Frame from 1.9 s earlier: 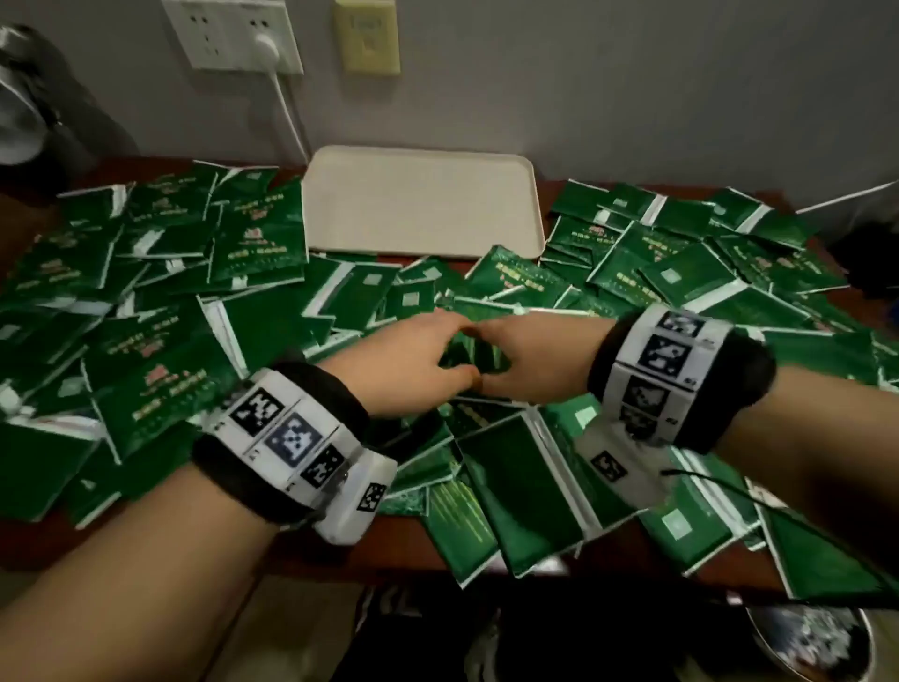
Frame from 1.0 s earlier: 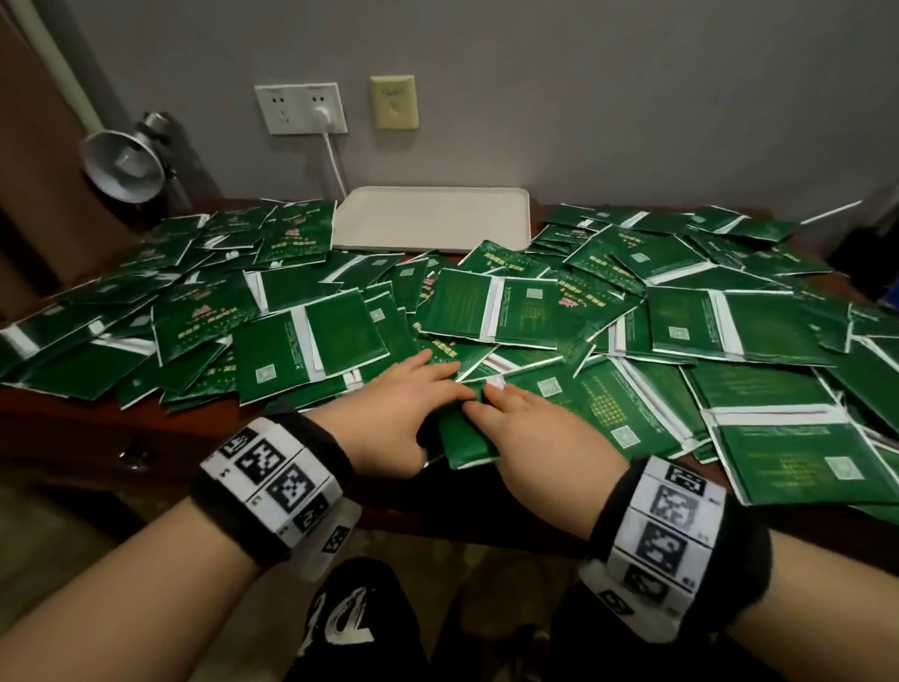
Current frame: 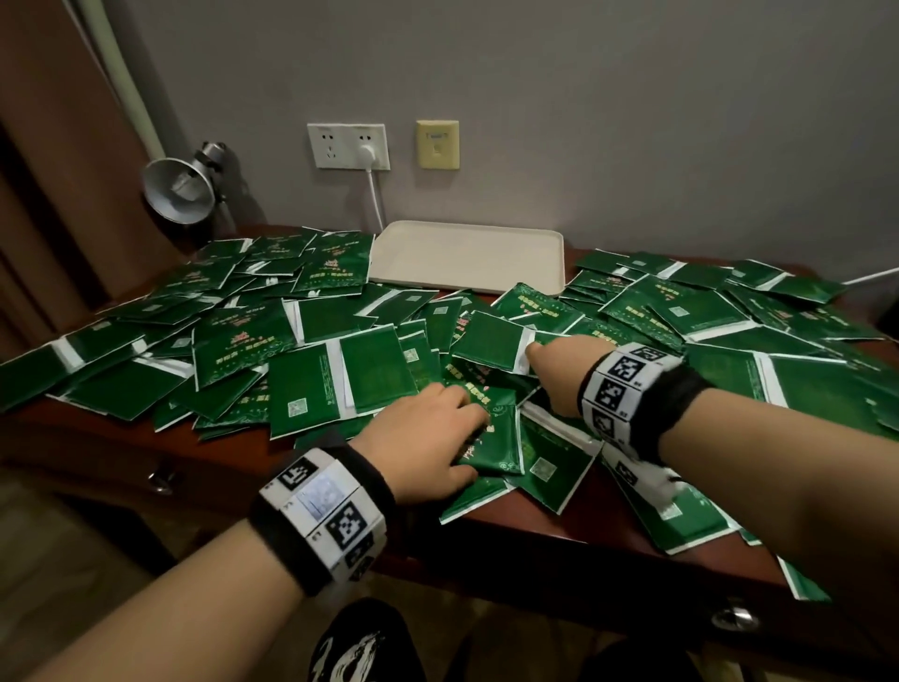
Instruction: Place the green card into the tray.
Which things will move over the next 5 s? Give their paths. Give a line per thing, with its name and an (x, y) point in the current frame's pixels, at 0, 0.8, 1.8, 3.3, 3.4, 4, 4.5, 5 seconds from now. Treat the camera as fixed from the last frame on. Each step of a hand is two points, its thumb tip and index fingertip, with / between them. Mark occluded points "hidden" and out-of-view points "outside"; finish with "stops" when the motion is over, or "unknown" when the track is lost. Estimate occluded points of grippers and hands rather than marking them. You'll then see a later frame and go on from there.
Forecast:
green card packet: (485, 429) (461, 447) (486, 395) (431, 249) (430, 246) (425, 231) (427, 225) (417, 233)
green card packet: (508, 346) (531, 420) (554, 360) (478, 252) (478, 250) (476, 240) stops
left hand: (484, 466)/(488, 415) (438, 414)/(432, 381) (525, 437)/(457, 368) (425, 272)/(442, 261) unknown
right hand: (553, 385)/(543, 366) (503, 407)/(528, 352) (589, 337)/(575, 298) (475, 279)/(479, 274) unknown

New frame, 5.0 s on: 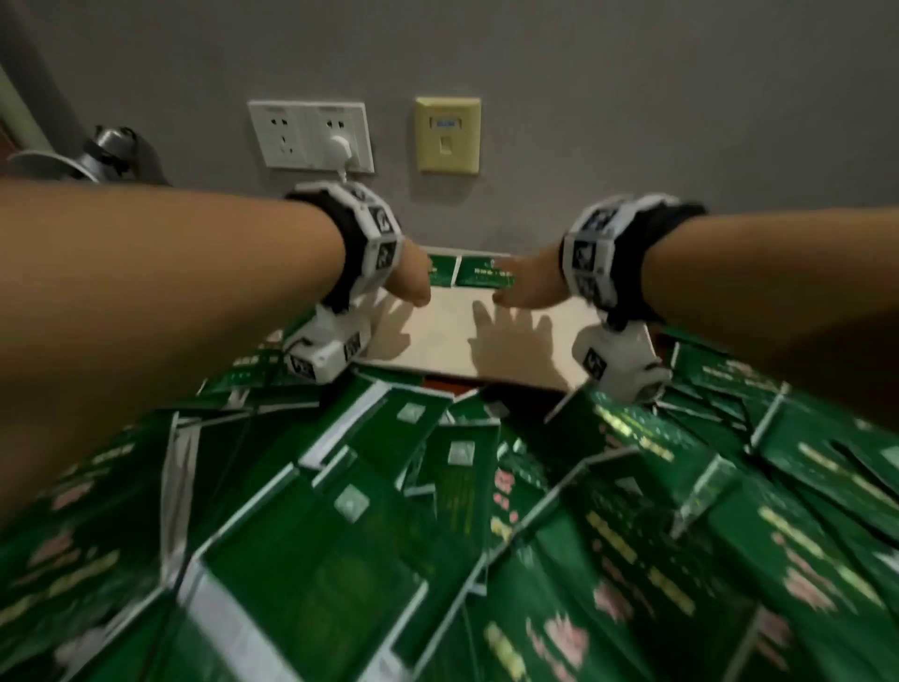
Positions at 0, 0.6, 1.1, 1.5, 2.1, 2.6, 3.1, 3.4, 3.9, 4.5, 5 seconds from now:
green card packet: hidden outside outside outside outside outside outside outside outside outside (679, 259)
green card packet: hidden hidden (403, 600) (412, 648) outside outside outside outside outside (427, 669) (604, 360)
left hand: (416, 294)/(412, 264) outside/(521, 609) outside/(360, 571) outside/(388, 603) outside outside/(91, 643) outside outside/(249, 570) outside outside/(400, 574) (576, 413)/(605, 321)
right hand: (494, 303)/(506, 290) outside/(604, 619) outside/(611, 595) (643, 587)/(655, 576) (643, 644)/(657, 592) outside/(576, 670) outside/(597, 654) outside outside/(556, 651) outside/(636, 563) (667, 303)/(694, 252)

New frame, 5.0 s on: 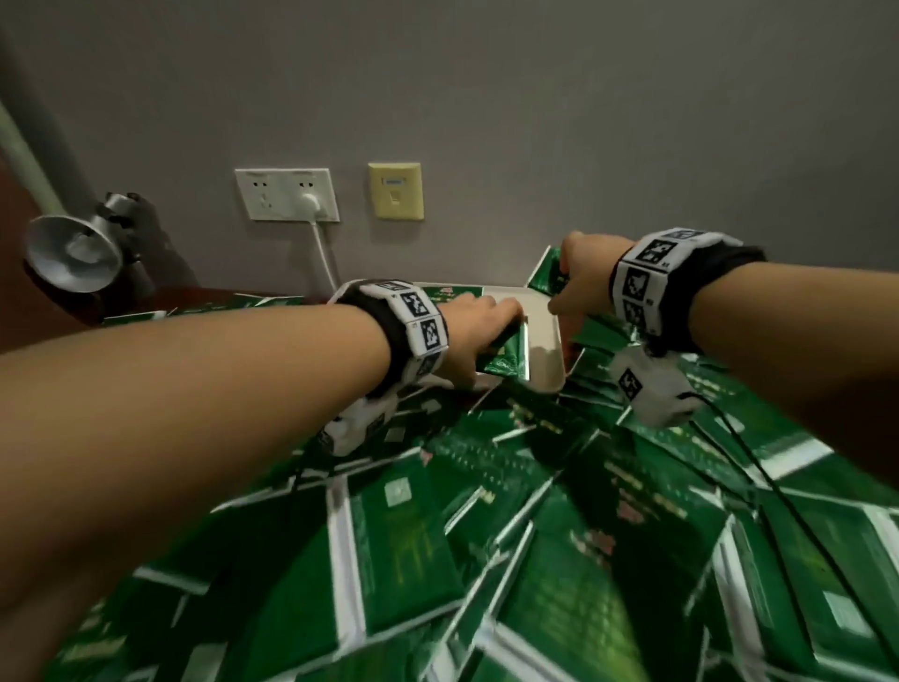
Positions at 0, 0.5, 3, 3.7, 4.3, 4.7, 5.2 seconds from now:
green card packet: (546, 273) (503, 287) (506, 300) (515, 309) stops
green card packet: (503, 349) (525, 341) (508, 332) stops
green card packet: hidden hidden hidden hidden (428, 549) (427, 626) (410, 600)
green card packet: hidden hidden hidden outside outside outside (540, 612)
left hand: (483, 389)/(505, 321) (501, 355)/(516, 321) (436, 334)/(436, 330) (434, 610)/(421, 528) (406, 575)/(397, 550) (344, 626)/(359, 613) (397, 650)/(366, 554)
right hand: (550, 306)/(569, 268) (505, 310)/(516, 285) (518, 309)/(529, 299) (455, 648)/(450, 534) outside/(481, 577) outside/(463, 653) (597, 628)/(568, 563)

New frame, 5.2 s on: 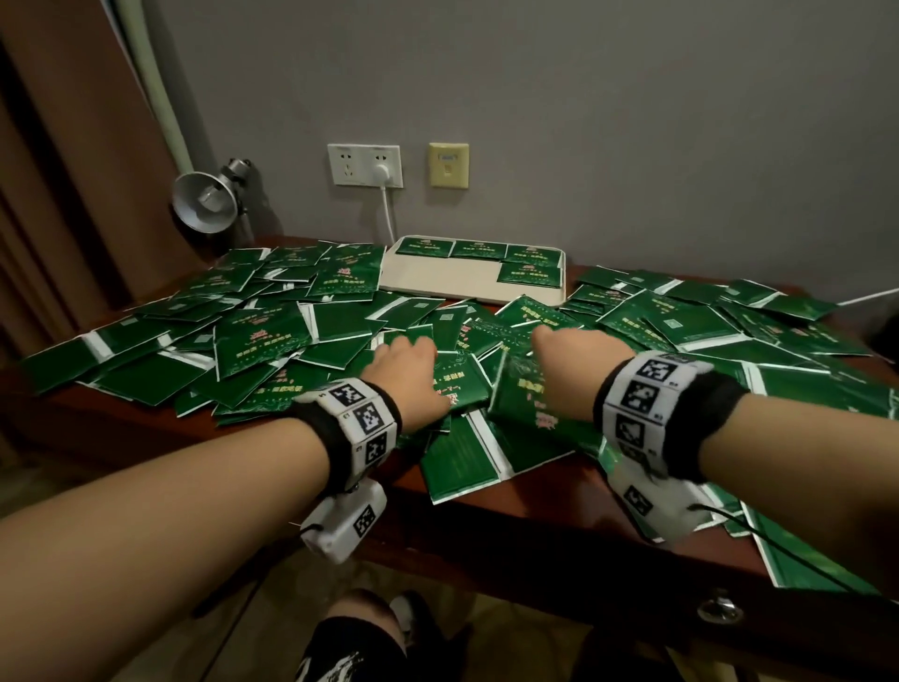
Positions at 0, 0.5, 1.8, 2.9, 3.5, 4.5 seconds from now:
green card packet: (457, 382) (473, 363) (427, 394) (418, 253) (428, 252) (426, 255)
green card packet: (531, 397) (524, 402) (517, 410) (501, 280) (466, 250) (458, 261)
left hand: (449, 402)/(431, 361) (448, 381)/(464, 369) (435, 443)/(394, 379) (397, 292)/(414, 240) (406, 281)/(431, 250) (411, 273)/(421, 258)
right hand: (559, 376)/(547, 353) (523, 423)/(556, 403) (544, 440)/(507, 373) (509, 304)/(505, 268) (474, 271)/(473, 241) (486, 277)/(472, 263)

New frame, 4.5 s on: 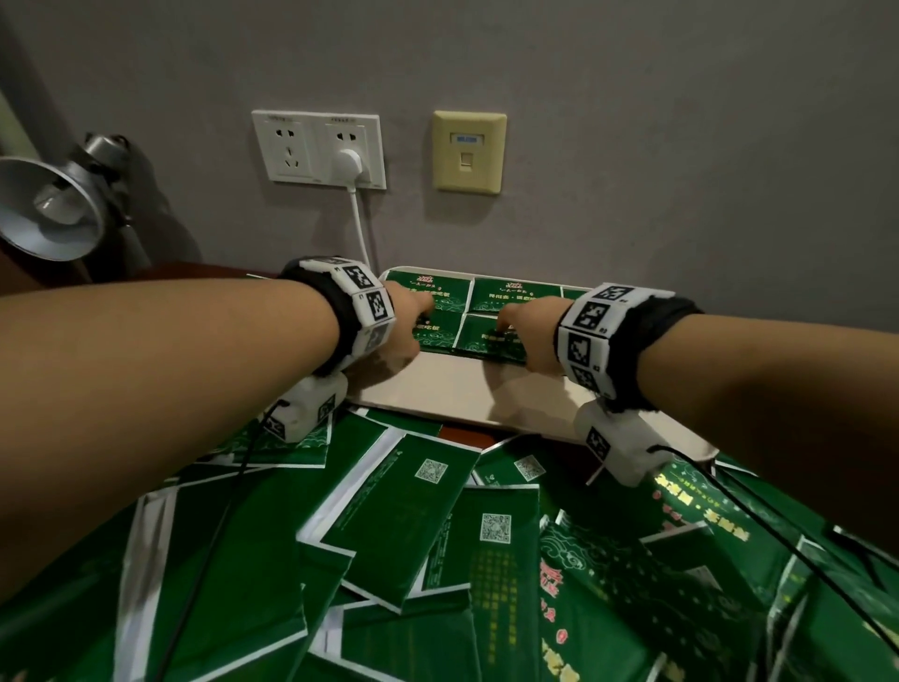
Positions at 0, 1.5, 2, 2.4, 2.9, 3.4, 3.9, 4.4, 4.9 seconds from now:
green card packet: (433, 330) (413, 409) stops
green card packet: (493, 337) (561, 429) stops
left hand: (403, 350)/(420, 315) outside outside outside unknown
right hand: (540, 361)/(510, 327) outside outside outside outside outside outside outside outside

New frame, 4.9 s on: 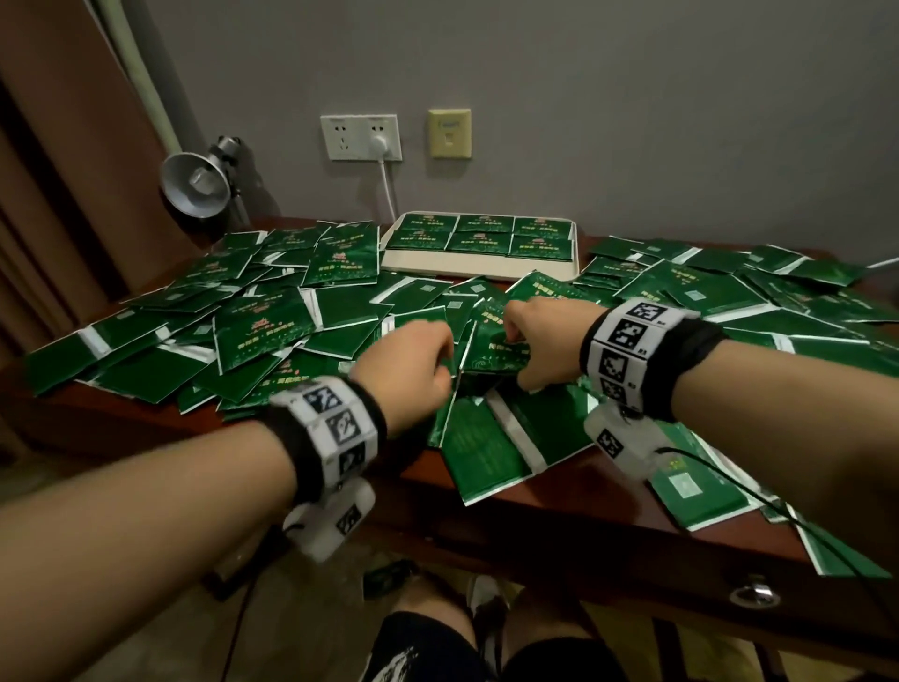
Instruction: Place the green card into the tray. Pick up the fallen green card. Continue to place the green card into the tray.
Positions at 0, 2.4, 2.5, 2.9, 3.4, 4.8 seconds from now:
green card packet: (389, 578) hidden (385, 579) (300, 628) (36, 553) (468, 237)

